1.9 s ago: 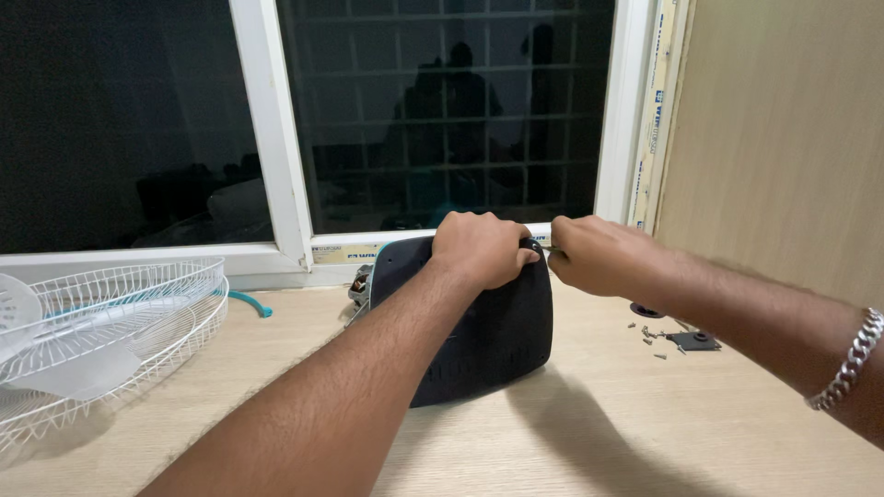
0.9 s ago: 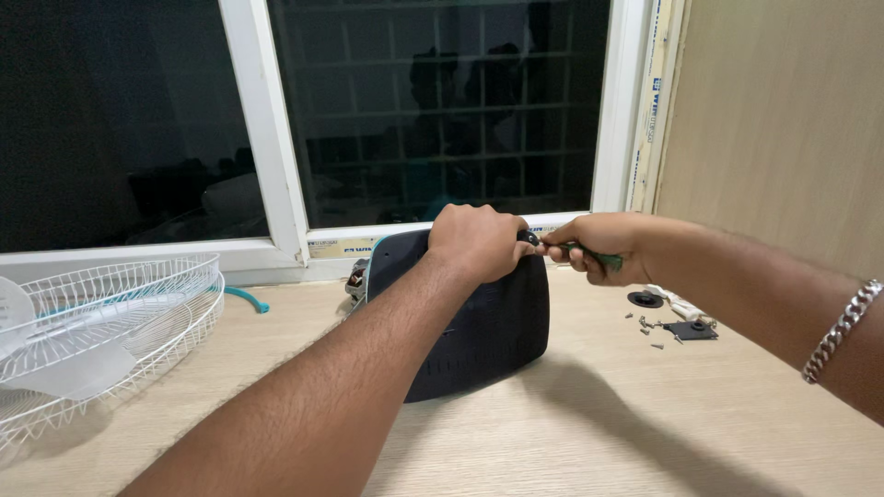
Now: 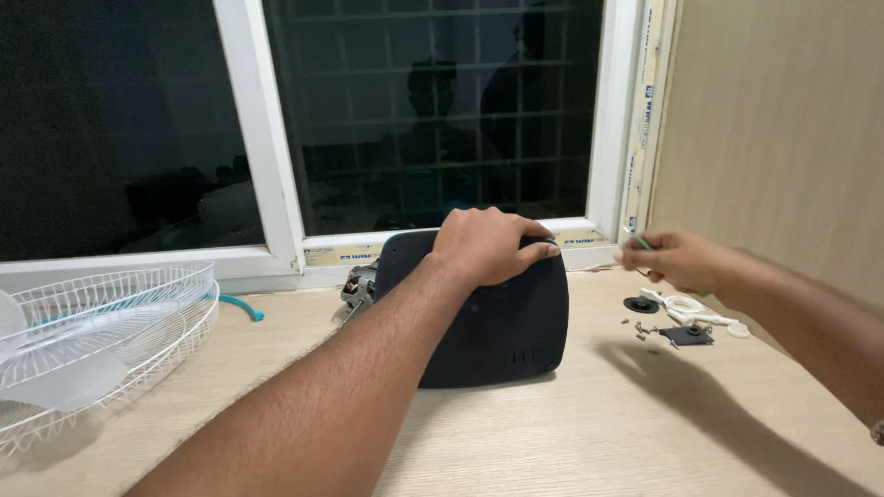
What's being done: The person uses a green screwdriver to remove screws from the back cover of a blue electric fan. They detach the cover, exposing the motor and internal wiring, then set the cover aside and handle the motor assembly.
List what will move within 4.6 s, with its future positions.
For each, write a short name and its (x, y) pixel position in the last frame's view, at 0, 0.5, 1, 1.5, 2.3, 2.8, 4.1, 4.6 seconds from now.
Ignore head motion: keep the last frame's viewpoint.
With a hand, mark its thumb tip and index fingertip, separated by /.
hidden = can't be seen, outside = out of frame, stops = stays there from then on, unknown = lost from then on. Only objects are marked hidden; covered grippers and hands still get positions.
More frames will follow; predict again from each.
blue fan base with black cover: (477, 309) (474, 309) (474, 309) (476, 306) (464, 253) (467, 255) (447, 248) (410, 248)
green screwdriver: (652, 253) (672, 321) (662, 336) (654, 347) (517, 303) (504, 332) (514, 304) (538, 272)
small silver screw: (542, 244) (547, 244) (547, 244) (547, 244) (465, 172) (474, 175) (442, 169) (378, 185)
small silver screw: hidden hidden hidden hidden hidden (469, 343) (458, 323) (446, 307)
left hand: (557, 256)/(544, 241) (490, 181)/(486, 181) (384, 267)/(374, 267) (435, 326)/(413, 313) (439, 293)/(452, 290) (435, 292)/(443, 290) (435, 295)/(443, 289) (431, 293)/(446, 301)
right hand: (621, 258)/(629, 265) (658, 353)/(663, 347) (656, 352)/(670, 358) (659, 360)/(674, 364) (488, 298)/(477, 297) (484, 343)/(475, 345) (517, 290)/(493, 284) (527, 289)/(513, 287)

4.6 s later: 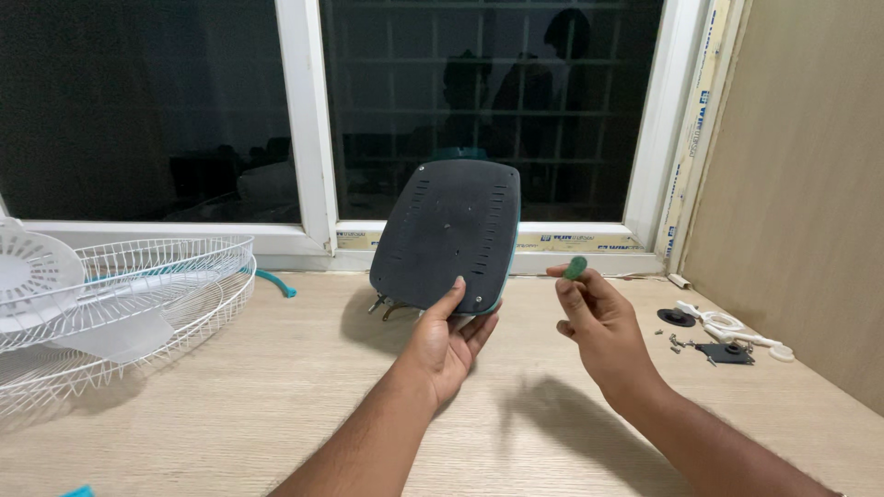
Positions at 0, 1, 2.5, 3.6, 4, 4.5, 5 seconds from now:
blue fan base with black cover: (449, 235) (492, 238) (495, 240) (514, 245) (511, 244) stops
green screwdriver: (575, 269) (567, 290) (534, 294) (529, 310) (528, 311) (526, 305) (534, 298)
small silver screw: (423, 168) (481, 159) (490, 159) (526, 165) (522, 163) stops
small silver screw: (478, 298) (513, 321) (514, 328) (512, 336) (510, 331) (506, 328) (504, 326)
left hand: (464, 282)/(477, 292) (505, 304)/(498, 297) (507, 311)/(515, 306) (504, 304)/(503, 315) (501, 302)/(491, 299) (500, 297)/(497, 302) (498, 299)/(486, 299)
right hand: (563, 286)/(547, 283) (550, 300)/(541, 301) (527, 320)/(535, 260) (541, 309)/(528, 269) (538, 319)/(523, 281) (534, 311)/(518, 273) (548, 299)/(540, 255)

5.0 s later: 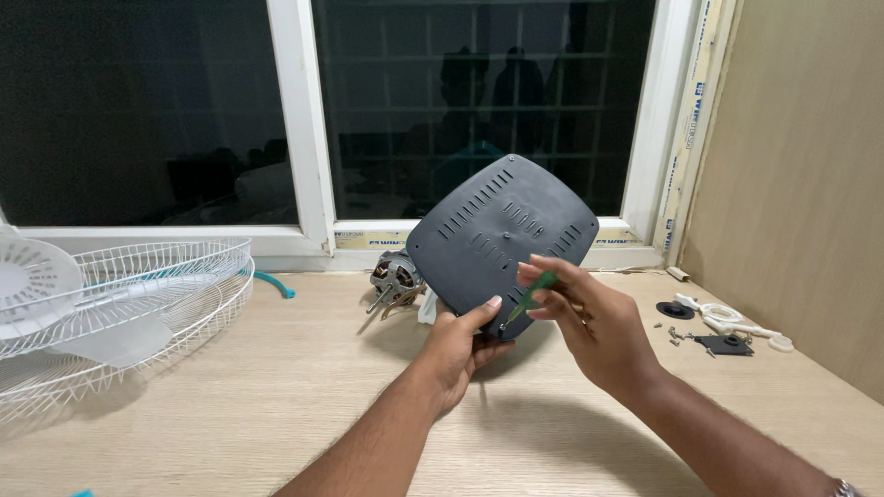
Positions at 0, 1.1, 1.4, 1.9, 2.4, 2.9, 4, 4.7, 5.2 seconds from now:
blue fan base with black cover: (503, 240) (503, 242) (505, 241) (507, 242) (505, 243) (508, 243) (476, 240) (511, 267) (519, 273)
green screwdriver: (530, 297) (533, 296) (535, 296) (514, 308) (513, 310) (517, 306) (526, 315) (540, 365) (532, 361)
small silver screw: (512, 159) (512, 160) (515, 160) (518, 161) (517, 161) (519, 162) (482, 159) (541, 186) (557, 197)
small silver screw: (501, 326) (502, 328) (504, 328) (503, 329) (502, 331) (503, 331) (482, 322) (502, 348) (504, 348)
left hand: (495, 298)/(484, 299) (497, 300)/(475, 294) (498, 300)/(476, 295) (499, 300)/(484, 298) (500, 300)/(497, 301) (497, 303)/(492, 299) (476, 297)/(470, 296) (498, 321)/(471, 300) (504, 325)/(472, 294)
right hand: (544, 297)/(535, 254) (543, 297)/(544, 266) (537, 298)/(552, 265) (523, 314)/(508, 275) (532, 311)/(514, 292) (526, 321)/(508, 280) (526, 327)/(532, 310) (526, 371)/(534, 368) (542, 364)/(542, 389)

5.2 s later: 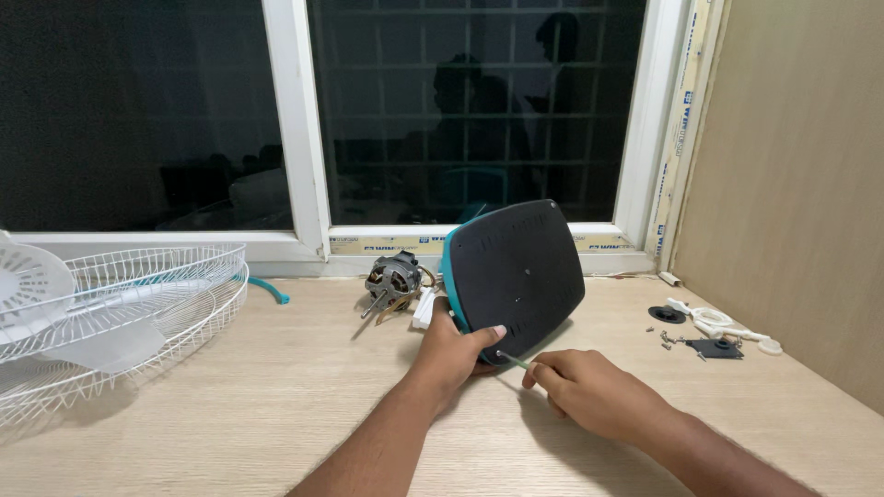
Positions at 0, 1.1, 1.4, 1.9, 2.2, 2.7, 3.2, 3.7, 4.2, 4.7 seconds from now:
blue fan base with black cover: (514, 279) (506, 273) (503, 267) (514, 257) (504, 258) (504, 258) (494, 245) (496, 254) (497, 258) (515, 258)
green screwdriver: (526, 366) (542, 366) (526, 359) (523, 369) (513, 358) (511, 355) (502, 343) (506, 346) (505, 347) (546, 393)
small silver screw: (551, 204) (537, 195) (533, 189) (570, 171) (535, 174) (538, 174) (530, 157) (525, 171) (530, 177) (569, 173)
small silver screw: (499, 353) (498, 352) (497, 349) (491, 347) (497, 345) (496, 347) (491, 336) (493, 342) (494, 343) (492, 349)
left hand: (499, 330)/(467, 300) (493, 330)/(461, 299) (494, 329)/(457, 296) (494, 326)/(461, 287) (496, 323)/(460, 289) (497, 323)/(456, 289) (490, 316)/(442, 279) (495, 318)/(452, 286) (495, 319)/(454, 291) (497, 323)/(454, 284)
right hand: (537, 369)/(537, 394) (535, 373)/(530, 365) (538, 373)/(532, 366) (524, 360)/(510, 370) (520, 368)/(509, 390) (522, 366)/(525, 374) (510, 343)/(500, 366) (509, 343)/(512, 365) (529, 369)/(541, 375) (511, 356)/(508, 372)

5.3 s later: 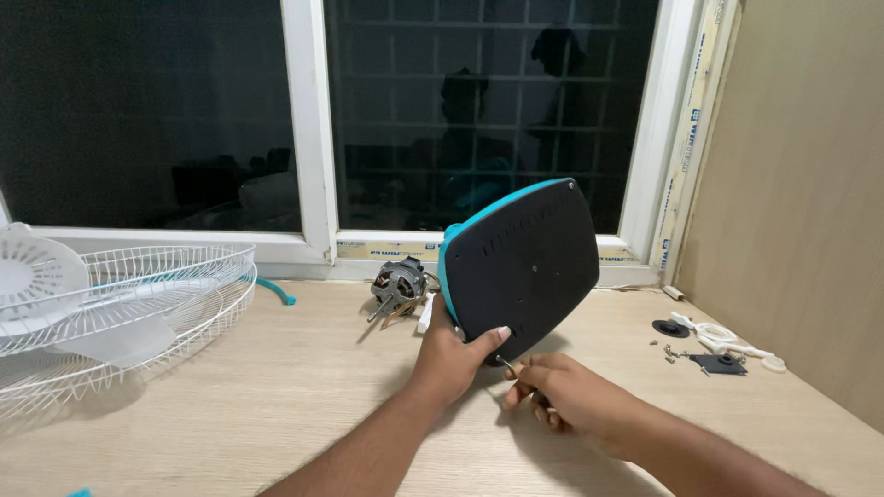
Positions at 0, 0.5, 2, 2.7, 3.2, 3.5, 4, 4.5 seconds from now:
blue fan base with black cover: (522, 268) (520, 264) (540, 266) (519, 300) (506, 297) stops
green screwdriver: (519, 376) (511, 359) (549, 397) (644, 257) (617, 324) (693, 309) (712, 342) (703, 348)
small silver screw: (570, 185) (566, 180) (605, 185) (593, 243) (580, 248) stops
small silver screw: (497, 358) (500, 355) (499, 354) (456, 360) (439, 351) stops
left hand: (505, 331)/(462, 289) (504, 327)/(461, 289) (506, 326)/(471, 292) (468, 336)/(447, 305) (442, 309)/(404, 315) (458, 311)/(417, 305) (464, 319)/(437, 313) (466, 318)/(442, 313)
right hand: (520, 372)/(513, 396) (530, 376)/(530, 373) (522, 363)/(522, 365) (633, 247)/(621, 265) (609, 308)/(600, 310) (663, 306)/(667, 316) (693, 373)/(708, 372) (689, 371)/(706, 369)

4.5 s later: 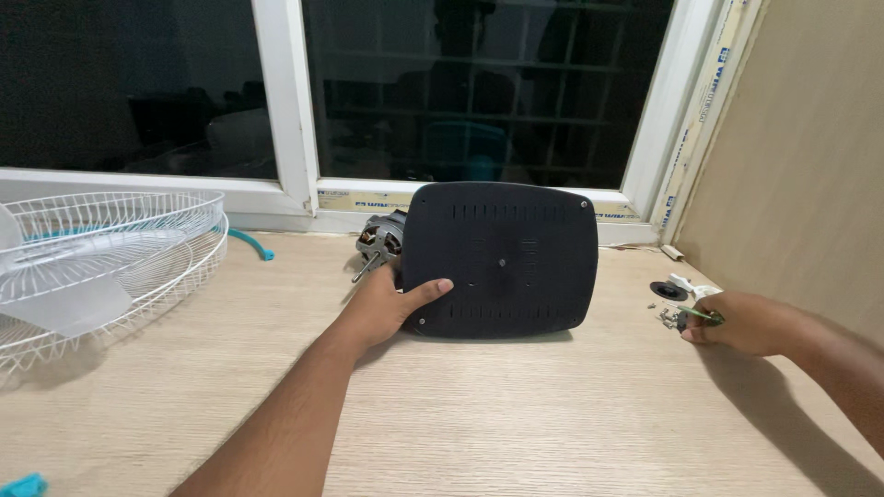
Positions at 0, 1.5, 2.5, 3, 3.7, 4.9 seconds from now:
blue fan base with black cover: (500, 261) (477, 278) (466, 278) (476, 282) (503, 285) (502, 287)
green screwdriver: (698, 313) (646, 265) (612, 198) (616, 202) (628, 198) (631, 206)
small silver screw: (583, 203) (583, 203) (402, 176) hidden hidden (417, 185)
small silver screw: (423, 320) hidden (545, 396) (605, 410) stops
small silver screw: hidden (606, 262) (555, 183) (560, 189) (574, 195) hidden
left hand: (451, 284)/(426, 277) (552, 239)/(530, 174) (423, 194)/(389, 213) (497, 185)/(473, 110) (565, 202)/(552, 179) (574, 200)/(554, 175)
right hand: (682, 337)/(698, 334) (610, 264)/(607, 273) (573, 185)/(563, 181) (576, 191)/(564, 187) (591, 192)/(579, 196) (617, 198)/(596, 187)

